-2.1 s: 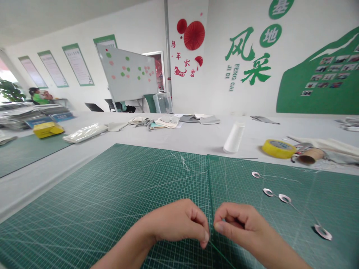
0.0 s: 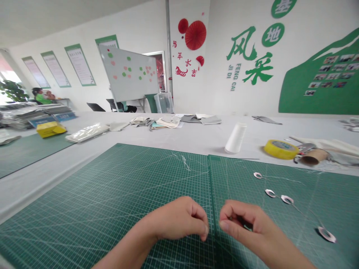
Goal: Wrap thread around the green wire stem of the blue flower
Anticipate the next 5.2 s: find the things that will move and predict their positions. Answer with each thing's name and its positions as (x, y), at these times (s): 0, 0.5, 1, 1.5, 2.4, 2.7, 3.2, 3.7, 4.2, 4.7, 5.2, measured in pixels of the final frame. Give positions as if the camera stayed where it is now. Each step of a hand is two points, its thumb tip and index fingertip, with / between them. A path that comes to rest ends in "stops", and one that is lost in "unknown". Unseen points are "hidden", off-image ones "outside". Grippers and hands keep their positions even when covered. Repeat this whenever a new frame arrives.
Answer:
blue flower with green wire stem: (263, 217) (256, 212) (255, 201) (285, 240) (260, 213) (260, 206) (269, 205) (240, 259) (249, 238) (257, 219) (264, 202)
left hand: (203, 235)/(205, 245) (201, 210)/(203, 219) (201, 199)/(202, 206) (207, 210)/(208, 218) (204, 213)/(205, 223) (206, 201)/(206, 210) (207, 200)/(205, 208) (211, 234)/(213, 242) (207, 237)/(209, 248) (203, 214)/(205, 223) (205, 199)/(204, 206)
right hand: (219, 220)/(227, 234) (217, 226)/(218, 240) (214, 219)/(214, 232) (212, 213)/(214, 227) (222, 223)/(221, 236) (217, 219)/(216, 231) (216, 212)/(217, 227) (214, 214)/(218, 228) (220, 221)/(226, 233) (220, 220)/(216, 228) (215, 217)/(213, 227)

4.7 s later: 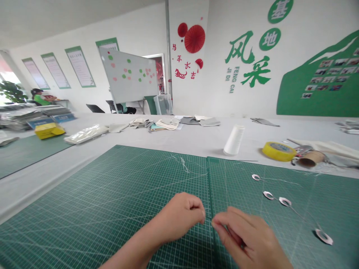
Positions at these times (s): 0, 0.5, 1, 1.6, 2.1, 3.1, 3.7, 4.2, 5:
blue flower with green wire stem: (254, 221) (261, 204) (289, 267) (266, 231) (255, 212) (252, 190) (232, 174) (246, 190) (250, 187)
left hand: (201, 217)/(203, 225) (203, 202)/(202, 208) (209, 222)/(208, 231) (203, 239)/(205, 249) (202, 212)/(202, 220) (206, 204)/(202, 210) (198, 189)/(195, 198) (207, 201)/(205, 209) (210, 202)/(207, 214)
right hand: (217, 223)/(214, 230) (213, 220)/(211, 230) (212, 213)/(212, 225) (215, 221)/(221, 235) (214, 223)/(209, 228) (221, 215)/(213, 214) (222, 209)/(215, 209) (212, 210)/(206, 201) (214, 204)/(213, 214)

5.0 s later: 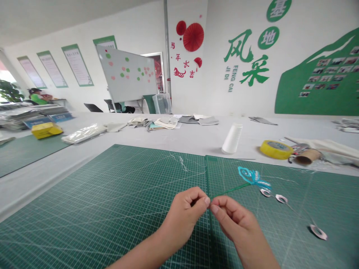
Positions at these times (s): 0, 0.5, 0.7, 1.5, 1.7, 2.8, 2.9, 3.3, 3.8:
blue flower with green wire stem: (247, 185) (237, 174) (240, 176) (250, 184) (256, 187) (257, 185) (257, 185) (253, 181) (254, 181)
left hand: (208, 199)/(204, 211) (201, 192)/(200, 204) (203, 194)/(202, 206) (211, 200)/(207, 215) (212, 200)/(209, 212) (211, 206)/(214, 214) (210, 205)/(212, 213) (208, 201)/(209, 210) (211, 203)/(211, 211)
right hand: (211, 202)/(211, 212) (208, 212)/(204, 201) (213, 208)/(209, 186) (214, 200)/(212, 201) (214, 202)/(212, 203) (215, 204)/(211, 203) (215, 204)/(211, 203) (213, 202)/(212, 212) (214, 202)/(211, 206)

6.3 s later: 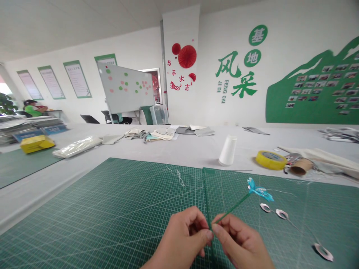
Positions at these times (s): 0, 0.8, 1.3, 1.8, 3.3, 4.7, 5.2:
blue flower with green wire stem: (247, 195) (250, 197) (257, 204) (284, 250) (248, 216) (254, 208) (251, 207)
left hand: (209, 236)/(206, 233) (208, 229)/(206, 231) (208, 224)/(206, 231) (209, 238)/(213, 247) (200, 221)/(200, 230) (205, 222)/(205, 235) (203, 221)/(203, 230)

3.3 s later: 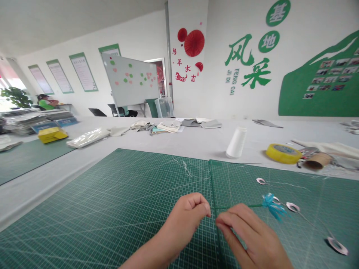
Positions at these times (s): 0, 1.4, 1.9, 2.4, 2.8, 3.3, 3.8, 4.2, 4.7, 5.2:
blue flower with green wire stem: (260, 205) (267, 198) (263, 197) (262, 200) (259, 199) (258, 196) (260, 197) (263, 199) (260, 199) (260, 197)
left hand: (209, 209)/(208, 217) (213, 209)/(214, 221) (212, 208)/(212, 216) (215, 208)/(212, 214) (212, 204)/(209, 210) stops
right hand: (222, 224)/(217, 227) (222, 219)/(218, 219) (222, 218)/(217, 220) (221, 220)/(216, 220) (220, 219)/(217, 220) (251, 196)/(241, 188) (253, 198)/(247, 196) (257, 198)/(241, 196) (213, 214)/(211, 218) (215, 216)/(213, 221)

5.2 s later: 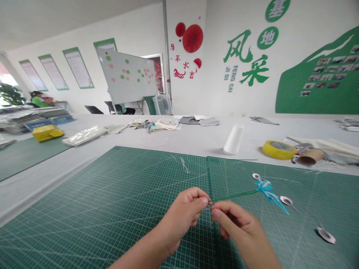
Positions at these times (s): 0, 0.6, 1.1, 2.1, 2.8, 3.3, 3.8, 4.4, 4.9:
blue flower with green wire stem: (255, 191) (255, 192) (260, 195) (297, 253) (253, 200) (256, 204) (254, 202) (254, 188) (274, 206)
left hand: (209, 200)/(208, 204) (208, 199)/(207, 205) (210, 198)/(205, 204) (217, 221)/(217, 225) (207, 196)/(208, 204) (209, 205)/(216, 215) (211, 205)/(215, 213) (207, 196)/(206, 209) (213, 202)/(211, 214)
right hand: (212, 210)/(209, 215) (212, 212)/(208, 217) (213, 210)/(210, 215) (217, 208)/(217, 221) (215, 216)/(211, 218) (221, 216)/(215, 205) (223, 216)/(219, 215) (219, 213)/(217, 222) (216, 203)/(216, 214)

